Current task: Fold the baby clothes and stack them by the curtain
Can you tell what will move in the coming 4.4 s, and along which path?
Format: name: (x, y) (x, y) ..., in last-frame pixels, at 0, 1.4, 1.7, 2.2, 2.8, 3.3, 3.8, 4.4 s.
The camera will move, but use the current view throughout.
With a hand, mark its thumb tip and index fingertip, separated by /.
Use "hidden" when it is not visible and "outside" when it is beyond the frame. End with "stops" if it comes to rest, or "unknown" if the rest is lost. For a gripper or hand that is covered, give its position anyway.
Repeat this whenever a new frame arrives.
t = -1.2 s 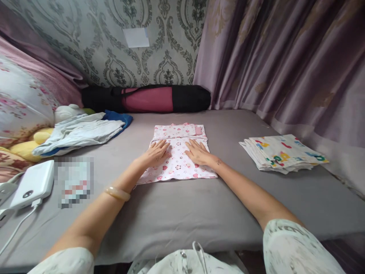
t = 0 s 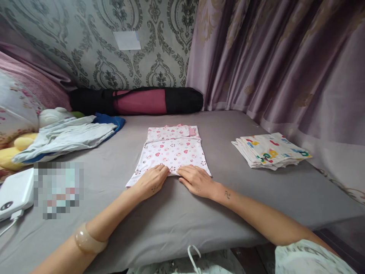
pink patterned baby shirt: (171, 153) (171, 144) (171, 140) (172, 138) stops
left hand: (168, 174)/(166, 179) (140, 142)/(139, 144) (142, 133)/(141, 136) (145, 126)/(145, 128) (147, 126)/(146, 128) (147, 128)/(142, 129) (166, 130)/(165, 127) (167, 134)/(162, 129)
right hand: (180, 179)/(176, 176) (198, 138)/(200, 143) (197, 130)/(197, 136) (194, 126)/(196, 129) (193, 125)/(195, 128) (195, 126)/(197, 127) (173, 130)/(171, 127) (172, 134)/(173, 129)

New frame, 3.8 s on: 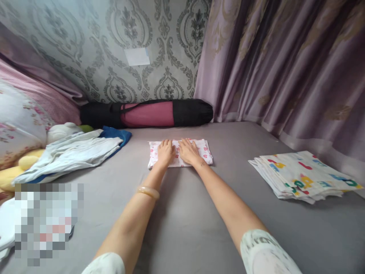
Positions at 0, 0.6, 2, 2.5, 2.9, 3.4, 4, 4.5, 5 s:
left hand: (173, 147)/(172, 142) (174, 150)/(168, 144) (168, 149)/(163, 144) (173, 149)/(169, 143) (176, 151)/(172, 145) (180, 153)/(178, 147) (170, 150)/(170, 145) stops
right hand: (181, 147)/(178, 142) (180, 151)/(180, 144) (192, 147)/(195, 141) (189, 147)/(191, 141) (187, 149)/(189, 143) (183, 152)/(183, 145) (173, 152)/(172, 145) (175, 151)/(175, 144) (178, 149)/(179, 143)

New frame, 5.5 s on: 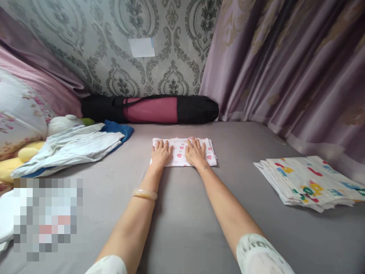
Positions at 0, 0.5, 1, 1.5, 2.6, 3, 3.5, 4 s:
pink patterned baby shirt: (183, 151) (183, 151) (183, 151) (184, 152) (185, 135) (186, 156) (182, 167) (182, 166)
left hand: (171, 146)/(167, 141) (168, 146)/(163, 142) (167, 142)/(167, 145) (166, 143)/(168, 140) (161, 121)/(161, 121) (155, 153)/(160, 152) (143, 176)/(157, 172) (142, 175)/(153, 173)
right hand: (187, 147)/(188, 140) (196, 145)/(200, 140) (200, 142)/(198, 143) (203, 142)/(202, 139) (214, 126)/(211, 124) (218, 153)/(211, 154) (217, 174)/(209, 174) (222, 178)/(211, 178)

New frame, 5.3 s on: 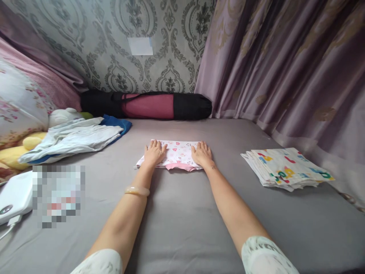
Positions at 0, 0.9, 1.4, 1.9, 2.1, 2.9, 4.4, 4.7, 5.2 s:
left hand: (166, 146)/(162, 143) (174, 149)/(170, 144) (178, 152)/(177, 146) (160, 141)/(162, 136) (154, 140)/(155, 136) (141, 142)/(141, 138) (150, 141)/(150, 139) stops
right hand: (193, 147)/(199, 143) (186, 149)/(188, 144) (182, 151)/(182, 145) (170, 149)/(174, 143) (169, 149)/(173, 143) (156, 149)/(159, 144) (168, 147)/(172, 142) (169, 149)/(173, 143) (176, 149)/(179, 143)

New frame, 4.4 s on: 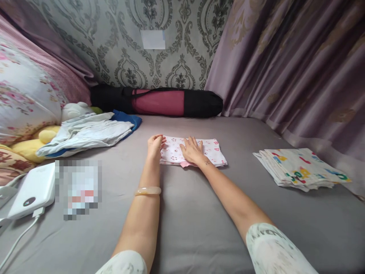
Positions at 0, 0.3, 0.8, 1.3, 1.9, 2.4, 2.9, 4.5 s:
right hand: (180, 145)/(183, 140) (181, 146)/(184, 141) (189, 147)/(191, 141) (198, 146)/(199, 142) (202, 147)/(205, 141) (184, 156)/(186, 146) (179, 159)/(179, 150) (213, 149)/(214, 149)

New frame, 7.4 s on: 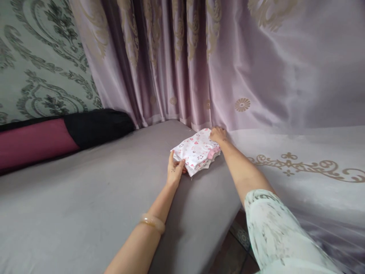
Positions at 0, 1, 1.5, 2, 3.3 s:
left hand: (186, 159)/(173, 151) (175, 167)/(169, 162) (114, 191)/(115, 187) (99, 197)/(100, 197) (56, 205)/(64, 202)
right hand: (212, 134)/(212, 131) (187, 142)/(189, 139) (185, 146)/(185, 142) (178, 158)/(176, 150) (95, 192)/(97, 183)

